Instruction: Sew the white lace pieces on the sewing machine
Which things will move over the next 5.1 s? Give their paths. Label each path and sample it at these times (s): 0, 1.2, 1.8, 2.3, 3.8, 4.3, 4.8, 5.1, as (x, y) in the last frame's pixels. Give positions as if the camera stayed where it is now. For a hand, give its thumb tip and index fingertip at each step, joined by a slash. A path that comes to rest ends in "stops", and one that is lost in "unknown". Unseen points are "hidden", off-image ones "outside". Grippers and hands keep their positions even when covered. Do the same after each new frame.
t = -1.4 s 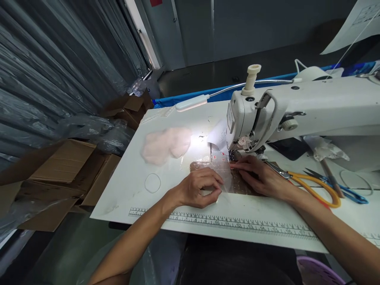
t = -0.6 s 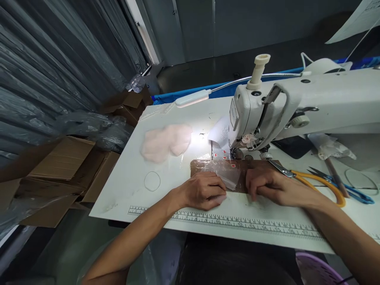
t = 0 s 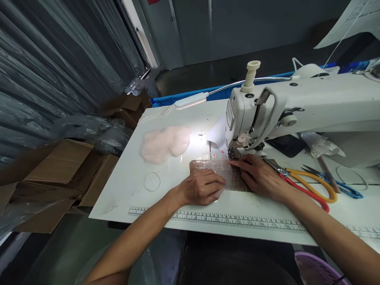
left hand: (222, 191)/(224, 191) (225, 196)/(226, 194) (225, 198)/(227, 196) (225, 197)/(228, 194) (226, 165)/(228, 154) (228, 166)/(227, 155) (226, 167)/(228, 154) (228, 170)/(226, 164)
right hand: (243, 171)/(229, 163) (243, 175)/(229, 172) (245, 180)/(230, 176) (244, 184)/(231, 182) (243, 175)/(230, 168) stops

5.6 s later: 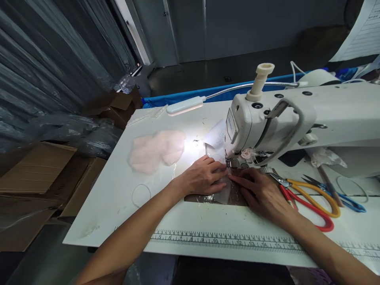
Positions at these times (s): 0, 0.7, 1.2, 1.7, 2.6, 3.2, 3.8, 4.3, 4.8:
sheer white lace piece: (221, 182) (221, 175) (221, 176) (219, 172) (223, 170) (222, 166) (220, 165) (220, 165) (218, 159)
left hand: (227, 186)/(228, 176) (230, 178)/(225, 165) (220, 190)/(229, 183) (228, 195)/(228, 186) (225, 183)/(224, 184) (228, 190)/(226, 190) (228, 192)/(224, 192) (222, 200)/(227, 195) (222, 198)/(226, 187)
right hand: (243, 188)/(229, 176) (242, 187)/(230, 174) (236, 195)/(229, 185) (233, 188)/(229, 188) (243, 185)/(231, 180) (243, 182)/(230, 172) (241, 182)/(228, 173) (241, 188)/(227, 180) (240, 184)/(227, 172)

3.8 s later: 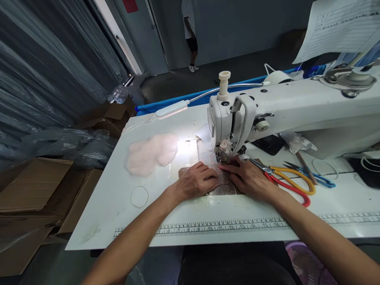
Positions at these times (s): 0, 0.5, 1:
left hand: (219, 183)/(216, 185) (214, 191)/(218, 186) (214, 189)/(217, 180)

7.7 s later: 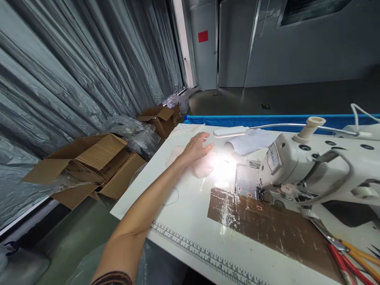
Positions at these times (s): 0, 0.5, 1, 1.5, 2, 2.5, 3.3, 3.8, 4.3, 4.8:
sheer white lace piece: hidden (184, 162) (187, 164) (243, 232) (250, 218) (253, 215) (258, 229) (248, 204) (260, 221) (259, 220)
left hand: (211, 146)/(209, 139) (180, 156)/(182, 156) (190, 160)/(193, 161) (242, 220)/(237, 219) (245, 192)/(235, 192) (236, 181)/(229, 185) (240, 199)/(233, 202) (233, 187)/(234, 182) (246, 232)/(255, 216) (239, 214)/(253, 213)

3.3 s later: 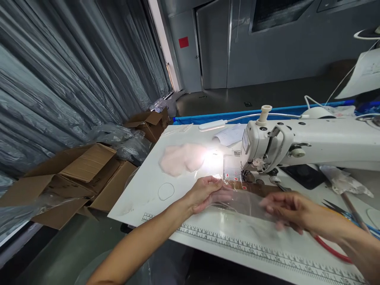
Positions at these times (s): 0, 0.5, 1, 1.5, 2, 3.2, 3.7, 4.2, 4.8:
sheer white lace piece: (242, 203) (234, 186) (244, 197) (244, 197) (233, 192) (236, 194) stops
left hand: (226, 180)/(221, 185) (220, 173)/(221, 169) (234, 207)/(240, 193) (227, 195)/(239, 192) (229, 185)/(230, 185) (237, 221)/(236, 218) (232, 216)/(237, 218) (236, 220)/(236, 219) (235, 217)/(237, 220)
right hand: (264, 207)/(260, 209) (252, 190)/(254, 187) (249, 189)/(251, 191) (246, 184)/(246, 184) (237, 186)/(232, 184) (250, 196)/(238, 185) (249, 198)/(238, 186) (252, 201)/(239, 189) (252, 200)/(239, 189)

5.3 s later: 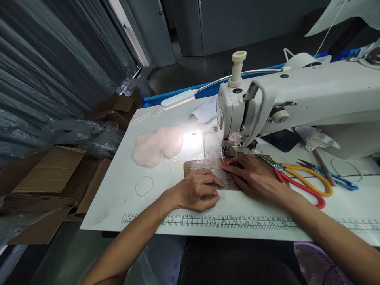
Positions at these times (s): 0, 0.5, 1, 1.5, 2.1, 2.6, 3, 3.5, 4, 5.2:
left hand: (217, 198)/(218, 201) (220, 198)/(220, 202) (221, 199)/(219, 202) (221, 179)/(219, 171) (222, 167)/(223, 153) (222, 169)/(224, 154) (223, 169)/(223, 155) (224, 172)/(223, 166) (222, 176)/(223, 169) (226, 168)/(222, 155)
right hand: (234, 178)/(221, 169) (235, 178)/(221, 169) (237, 184)/(222, 180) (237, 183)/(221, 180) (234, 177)/(224, 168) (236, 176)/(224, 168) (236, 176)/(224, 167) (237, 176)/(224, 167) (236, 177)/(225, 167) (237, 175)/(226, 162)

